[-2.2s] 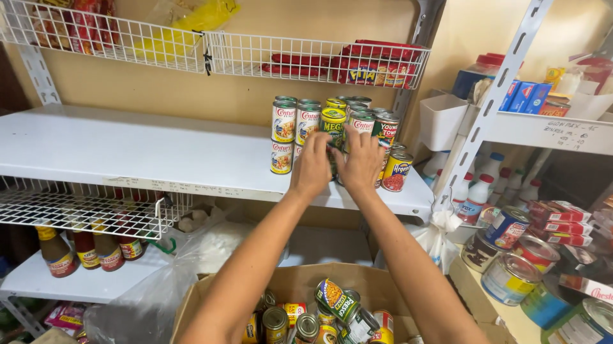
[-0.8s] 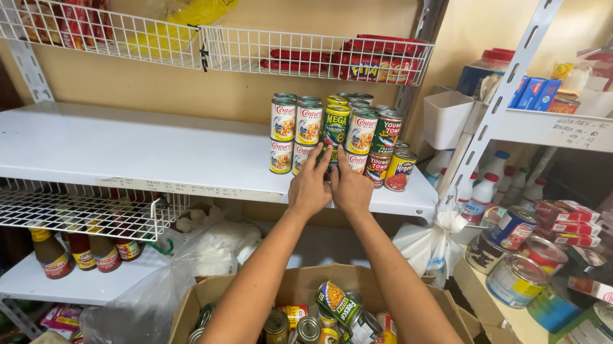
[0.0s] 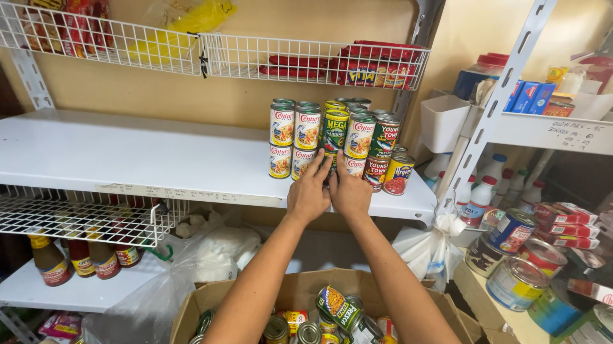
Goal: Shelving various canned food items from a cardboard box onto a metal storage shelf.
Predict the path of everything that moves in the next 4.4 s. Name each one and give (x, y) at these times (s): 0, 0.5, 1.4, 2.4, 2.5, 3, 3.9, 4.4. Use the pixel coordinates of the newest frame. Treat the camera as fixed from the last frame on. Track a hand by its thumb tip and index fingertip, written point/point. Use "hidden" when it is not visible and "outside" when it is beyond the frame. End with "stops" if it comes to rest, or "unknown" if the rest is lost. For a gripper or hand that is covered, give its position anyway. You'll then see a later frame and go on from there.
olive and yellow Mega can: hidden hidden hidden (333, 343) outside outside (341, 338) (336, 332)
left hand: (326, 187)/(331, 156) (326, 182)/(327, 156) (328, 324)/(333, 314) outside outside outside (325, 343)/(329, 332) outside/(335, 327)
right hand: (331, 173)/(340, 150) (336, 173)/(341, 150) (362, 314)/(357, 299) outside/(324, 334) outside/(324, 334) outside/(347, 323) outside/(347, 332) outside/(345, 329)

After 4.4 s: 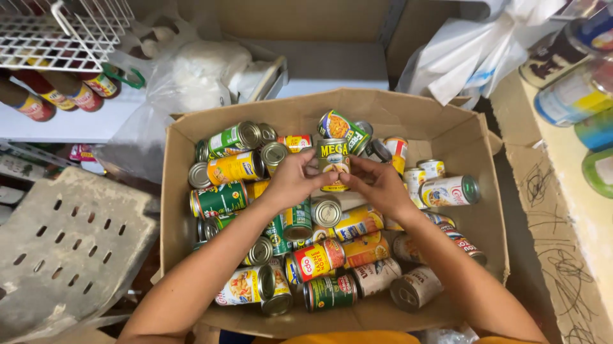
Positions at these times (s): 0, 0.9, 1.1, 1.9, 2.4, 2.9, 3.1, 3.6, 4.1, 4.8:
olive and yellow Mega can: (333, 164) outside outside outside outside outside outside outside outside hidden
left hand: (336, 177)/(333, 159) outside outside outside outside outside outside outside outside (342, 185)/(342, 175)
right hand: (345, 178)/(344, 160) outside outside outside outside outside outside outside outside (365, 180)/(359, 166)

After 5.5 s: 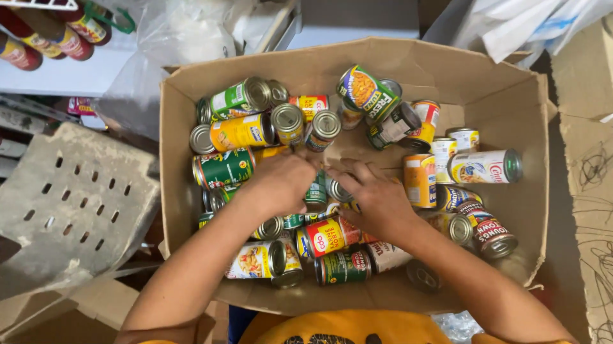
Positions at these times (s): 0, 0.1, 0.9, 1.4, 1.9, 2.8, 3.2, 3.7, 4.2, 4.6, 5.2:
green Mega corned sardines can: (315, 189) (314, 186) (330, 171) (349, 157) (343, 153) (336, 172) (336, 175) (338, 164) (360, 34) outside outside
orange-labelled can with metal lid: (339, 186) (338, 185) (383, 167) stops
left hand: (303, 208)/(320, 162) (296, 212)/(315, 160) (305, 174)/(314, 166) (327, 177)/(323, 171) (334, 189)/(344, 172) (336, 170)/(340, 175) (338, 176)/(342, 181) (338, 182)/(343, 174) (356, 69)/(346, 50) outside outside
right hand: (343, 216)/(327, 171) (338, 209)/(327, 173) (327, 192)/(326, 162) (372, 168)/(362, 137) (350, 190)/(341, 157) (363, 175)/(362, 164) (345, 179)/(339, 173) (345, 181)/(350, 153) (365, 67)/outside outside outside

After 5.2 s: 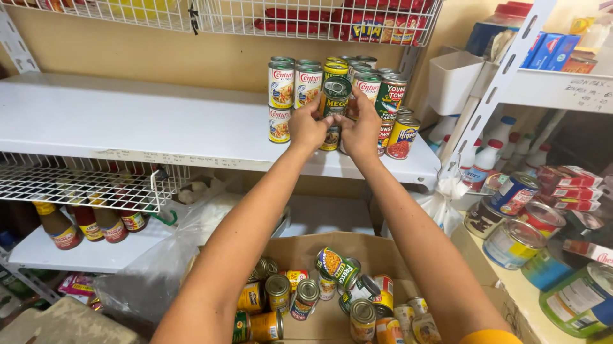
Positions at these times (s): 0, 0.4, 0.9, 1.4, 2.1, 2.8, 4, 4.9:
olive and yellow Mega can: (330, 137) (330, 137) (330, 137) (327, 120) (327, 121) (327, 124) hidden hidden
green Mega corned sardines can: (335, 99) (335, 94) (336, 88) (334, 87) (330, 85) (330, 88) hidden hidden
red and yellow CDO can: outside outside outside outside outside outside outside (327, 317)
left hand: (334, 119)/(322, 91) (320, 117)/(316, 103) (322, 133)/(327, 101) (325, 136)/(321, 102) (325, 137)/(319, 104) (322, 142)/(322, 108) (302, 334)/(302, 330) outside
right hand: (337, 117)/(353, 86) (338, 109)/(348, 93) (333, 133)/(337, 106) (327, 137)/(337, 107) (328, 140)/(331, 107) (327, 146)/(339, 111) (321, 333)/(314, 312) (338, 337)/(328, 315)

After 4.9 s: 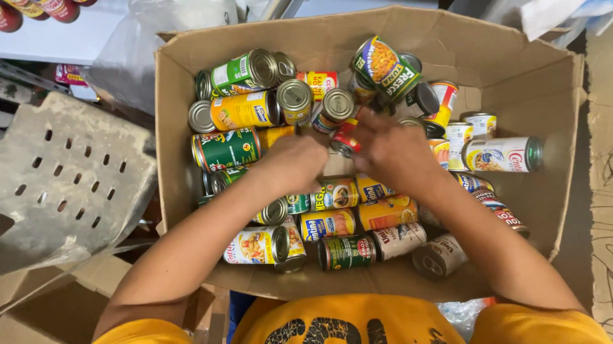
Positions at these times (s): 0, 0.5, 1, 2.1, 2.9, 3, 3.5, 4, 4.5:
olive and yellow Mega can: (333, 194) (338, 183) (334, 159) (339, 138) outside outside outside outside outside
red and yellow CDO can: (348, 138) (332, 169) stops
green Mega sardines can: (298, 202) (298, 202) (309, 185) (267, 191) hidden hidden hidden hidden hidden
left hand: (313, 186)/(311, 170) (315, 199)/(323, 169) (318, 159)/(304, 148) (343, 145)/(344, 141) outside outside outside outside outside
right hand: (359, 160)/(349, 134) (349, 201)/(355, 174) (331, 179)/(358, 175) (350, 148)/(358, 140) outside outside outside outside outside

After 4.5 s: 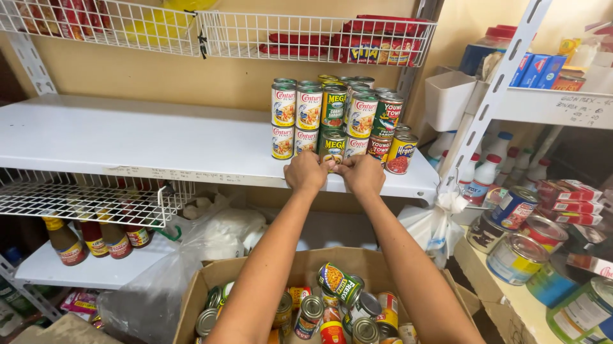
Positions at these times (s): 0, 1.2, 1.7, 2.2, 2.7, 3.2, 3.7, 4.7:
yellow Mega can: outside outside outside outside outside outside outside (305, 275)
yellow and blue Argentina can: outside outside outside outside outside outside (323, 293) hidden
left hand: (334, 163)/(320, 167) (327, 159)/(319, 160) (329, 162)/(320, 163) (325, 190)/(322, 178) outside outside (325, 324)/(329, 316) (243, 309)/(241, 270)
right hand: (332, 168)/(344, 166) (335, 163)/(339, 158) (338, 168)/(337, 157) (358, 205)/(353, 194) outside/(364, 326) outside outside (271, 308)/(261, 274)

